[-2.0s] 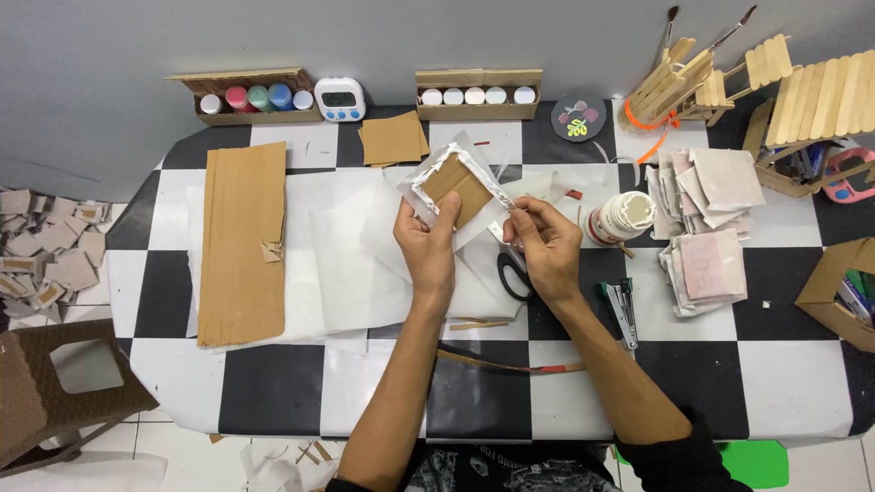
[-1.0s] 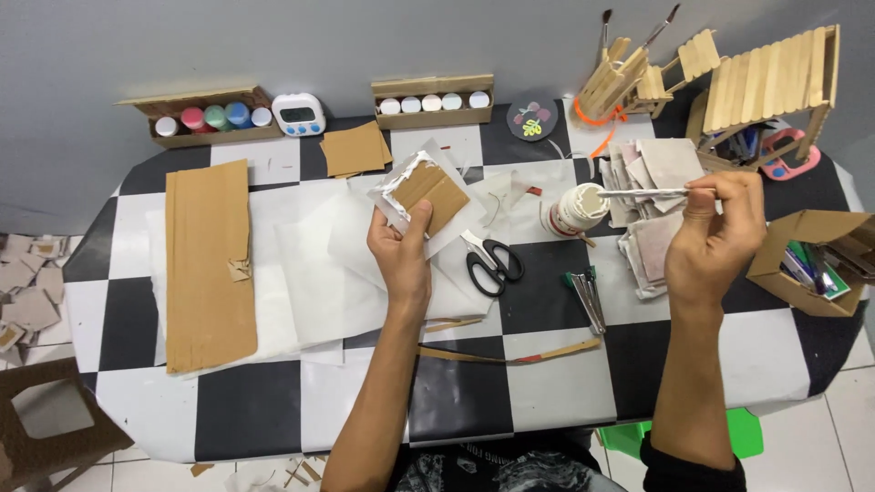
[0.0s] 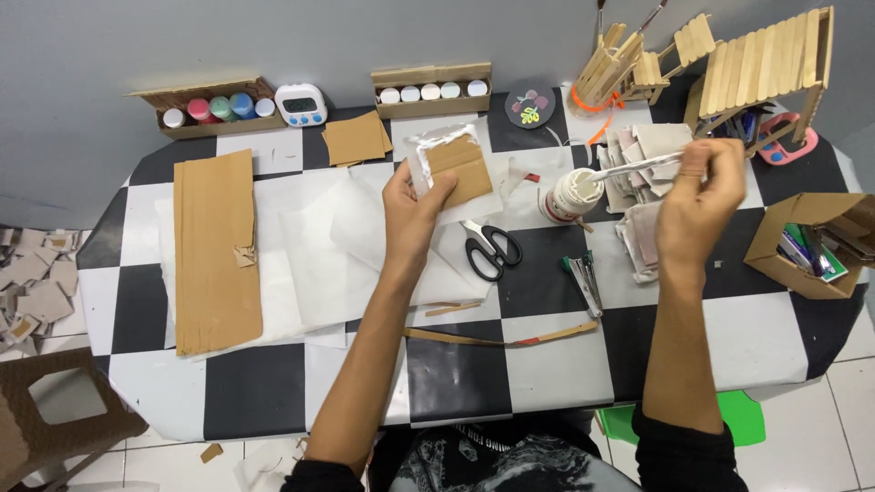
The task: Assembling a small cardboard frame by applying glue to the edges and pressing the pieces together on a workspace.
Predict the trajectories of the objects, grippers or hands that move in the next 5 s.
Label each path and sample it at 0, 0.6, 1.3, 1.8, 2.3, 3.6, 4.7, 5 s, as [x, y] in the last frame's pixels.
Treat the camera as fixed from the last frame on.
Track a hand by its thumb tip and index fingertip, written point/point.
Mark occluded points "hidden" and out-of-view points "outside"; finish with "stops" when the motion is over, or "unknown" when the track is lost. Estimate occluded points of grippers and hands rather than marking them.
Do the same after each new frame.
cardboard square with white paper backing: [455, 169] [472, 188] [476, 202] [472, 203] [472, 203] [446, 182] [431, 177] [432, 177]
glue-coated wooden stick: [645, 163] [573, 179] [551, 178] [550, 182] [549, 187] [536, 187] [507, 204] [513, 201]
left hand: [455, 173]/[443, 153] [474, 191]/[464, 168] [477, 206]/[466, 178] [472, 206]/[462, 181] [472, 205]/[461, 180] [447, 185]/[432, 165] [432, 179]/[414, 161] [430, 180]/[411, 163]
right hand: [703, 138]/[678, 156] [637, 183]/[621, 183] [610, 176]/[591, 175] [610, 176]/[589, 177] [609, 183]/[588, 183] [579, 210]/[577, 204] [532, 234]/[534, 227] [545, 228]/[546, 220]

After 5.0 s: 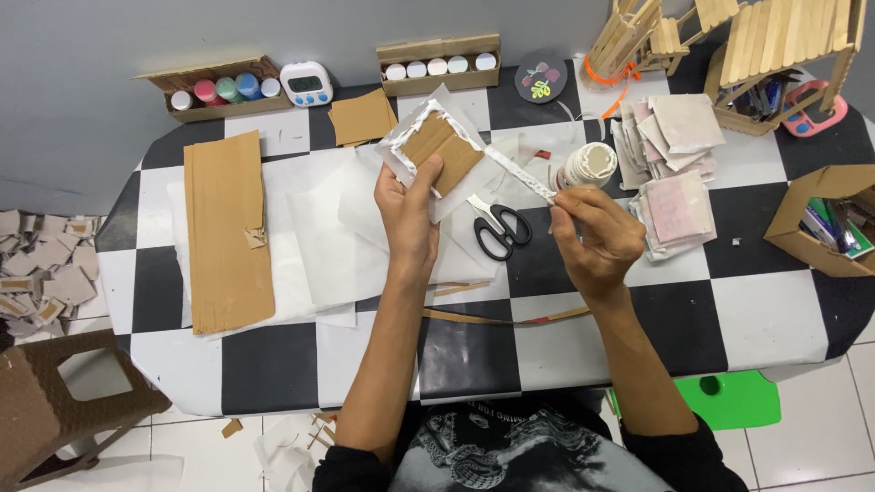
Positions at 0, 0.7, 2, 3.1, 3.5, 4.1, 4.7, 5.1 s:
cardboard square with white paper backing: [437, 152] [422, 146] [498, 169] [492, 174] [487, 172] stops
glue-coated wooden stick: [521, 175] [581, 167] hidden [606, 162] [627, 162] [654, 141] [551, 149] [545, 151]
left hand: [436, 155]/[417, 138] [421, 150]/[405, 138] [503, 178]/[478, 163] [498, 175]/[485, 163] [494, 173]/[480, 161] [486, 174]/[480, 163] stops
right hand: [554, 202]/[555, 194] [623, 191]/[616, 184] [512, 177]/[555, 120] [575, 154]/[586, 135] [616, 169]/[622, 147] [699, 126]/[695, 133] [593, 154]/[596, 154] [581, 154]/[585, 154]

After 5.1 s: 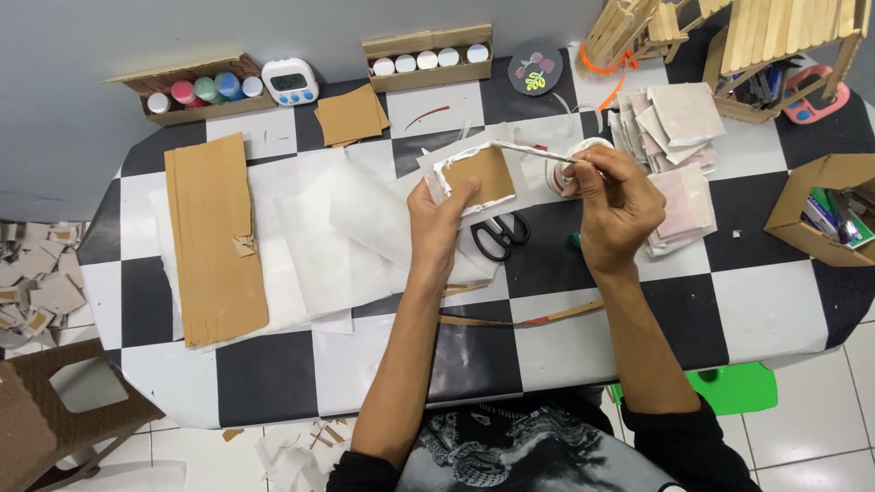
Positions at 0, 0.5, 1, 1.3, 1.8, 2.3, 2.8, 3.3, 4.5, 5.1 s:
cardboard square with white paper backing: [476, 178] [474, 177] [463, 170] [464, 156] [457, 129] [464, 120] [452, 119] [459, 144] [435, 148] [408, 139]
glue-coated wooden stick: [541, 153] [542, 155] [524, 157] [518, 153] [528, 154] [658, 145] [607, 149] [676, 120] [528, 133] [474, 131]
left hand: [479, 177]/[468, 166] [480, 178]/[469, 167] [468, 172]/[458, 162] [468, 160]/[457, 150] [461, 132]/[449, 117] [464, 121]/[459, 114] [451, 119]/[445, 115] [460, 145]/[456, 138] [441, 149]/[431, 145] [412, 140]/[399, 134]
right hand: [579, 156]/[583, 156] [579, 159]/[585, 159] [553, 182]/[562, 181] [547, 186]/[547, 186] [561, 188]/[558, 189] [694, 143]/[690, 132] [610, 141]/[609, 135] [750, 120]/[746, 114] [578, 139]/[573, 135] [500, 171]/[504, 165]

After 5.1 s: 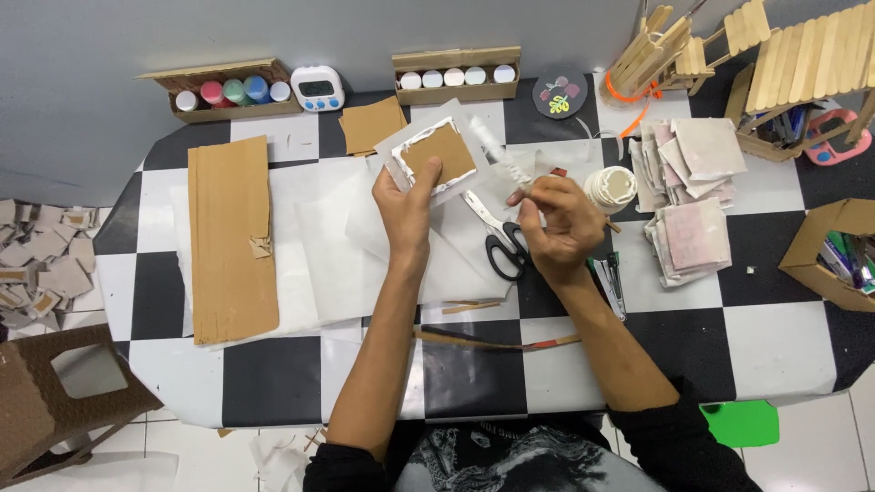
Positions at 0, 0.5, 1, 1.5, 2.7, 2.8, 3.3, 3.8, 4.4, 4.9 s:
cardboard square with white paper backing: [435, 157] [433, 156] [425, 153] [422, 152] [413, 149] [410, 150] [423, 153] [412, 151] stops
glue-coated wooden stick: [502, 154] [484, 162] [479, 168] [478, 170] [482, 165] [486, 161] [478, 166] [473, 165] [470, 172] [475, 172]
left hand: [439, 158]/[427, 151] [441, 159]/[428, 150] [431, 156]/[416, 147] [430, 154]/[415, 145] [421, 151]/[401, 141] [416, 148]/[396, 138] [430, 156]/[410, 145] [419, 152]/[399, 143] [405, 150]/[389, 142] [411, 149]/[395, 142]
right hand: [524, 195]/[530, 190] [506, 193]/[508, 196] [504, 196]/[503, 200] [504, 197]/[503, 199] [518, 186]/[512, 184] [521, 188]/[517, 185] [502, 196]/[502, 195] [499, 195]/[496, 197] stops

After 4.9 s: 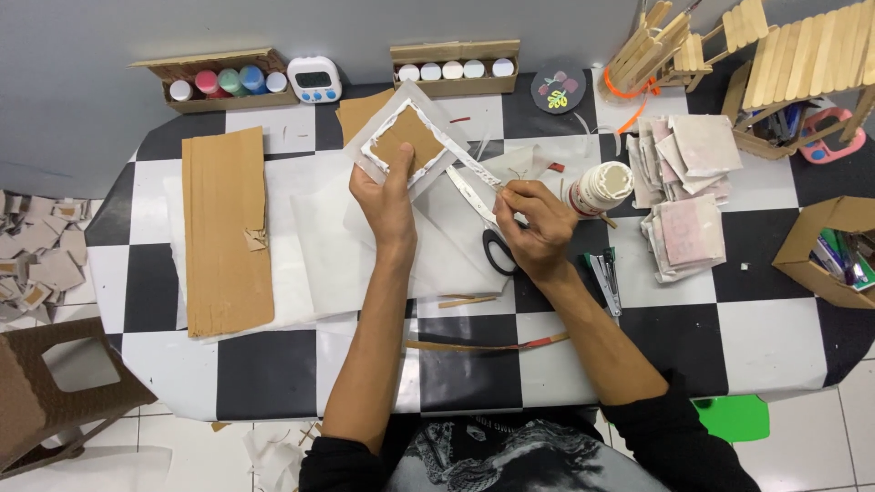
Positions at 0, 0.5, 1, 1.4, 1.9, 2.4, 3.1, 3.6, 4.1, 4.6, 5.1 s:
cardboard square with white paper backing: [406, 142] [402, 142] [413, 142] [436, 152] [438, 154] [426, 150] [411, 145] [416, 146] [406, 144] [416, 146] [453, 160]
glue-coated wooden stick: [474, 165] [473, 165] [484, 159] [495, 151] [497, 149] [519, 141] [476, 163] [482, 159] [473, 162] [582, 125] [667, 162]
left hand: [411, 141]/[395, 134] [406, 143]/[390, 137] [420, 143]/[402, 138] [443, 156]/[430, 146] [446, 155]/[435, 149] [435, 151]/[422, 144] [419, 147]/[405, 141] [424, 148]/[408, 141] [411, 146]/[395, 138] [426, 147]/[407, 138] [454, 161]/[446, 150]
right hand: [500, 189]/[498, 195] [502, 190]/[500, 196] [519, 187]/[513, 186] [534, 177]/[527, 174] [532, 174]/[526, 171] [554, 177]/[560, 163] [497, 198]/[501, 199] [516, 185]/[508, 182] [509, 189]/[499, 188] [641, 160]/[620, 152] [717, 153]/[708, 154]

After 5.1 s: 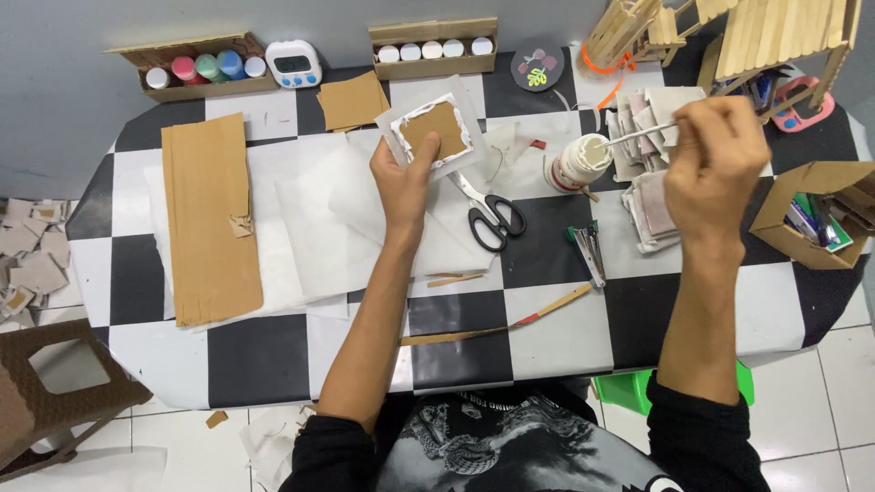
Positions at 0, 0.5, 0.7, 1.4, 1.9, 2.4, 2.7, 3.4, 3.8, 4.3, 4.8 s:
cardboard square with white paper backing: [432, 133] [435, 138] [437, 139] [449, 142] [456, 136] [461, 145] [463, 146] [468, 158] stops
glue-coated wooden stick: [643, 131] [605, 148] [598, 138] [590, 135] stops
left hand: [433, 133]/[425, 124] [436, 139]/[431, 137] [438, 140]/[433, 140] [455, 144]/[441, 137] [467, 136]/[451, 128] [465, 141]/[454, 134] [468, 145]/[456, 135] [464, 149]/[455, 134] stops
right hand: [687, 114]/[678, 115] [609, 144]/[614, 141] [631, 145]/[604, 135] [453, 139]/[473, 84] [463, 130]/[471, 118] [465, 138]/[472, 124] [467, 138]/[477, 119] [474, 153]/[479, 130] [475, 152]/[480, 125] stops

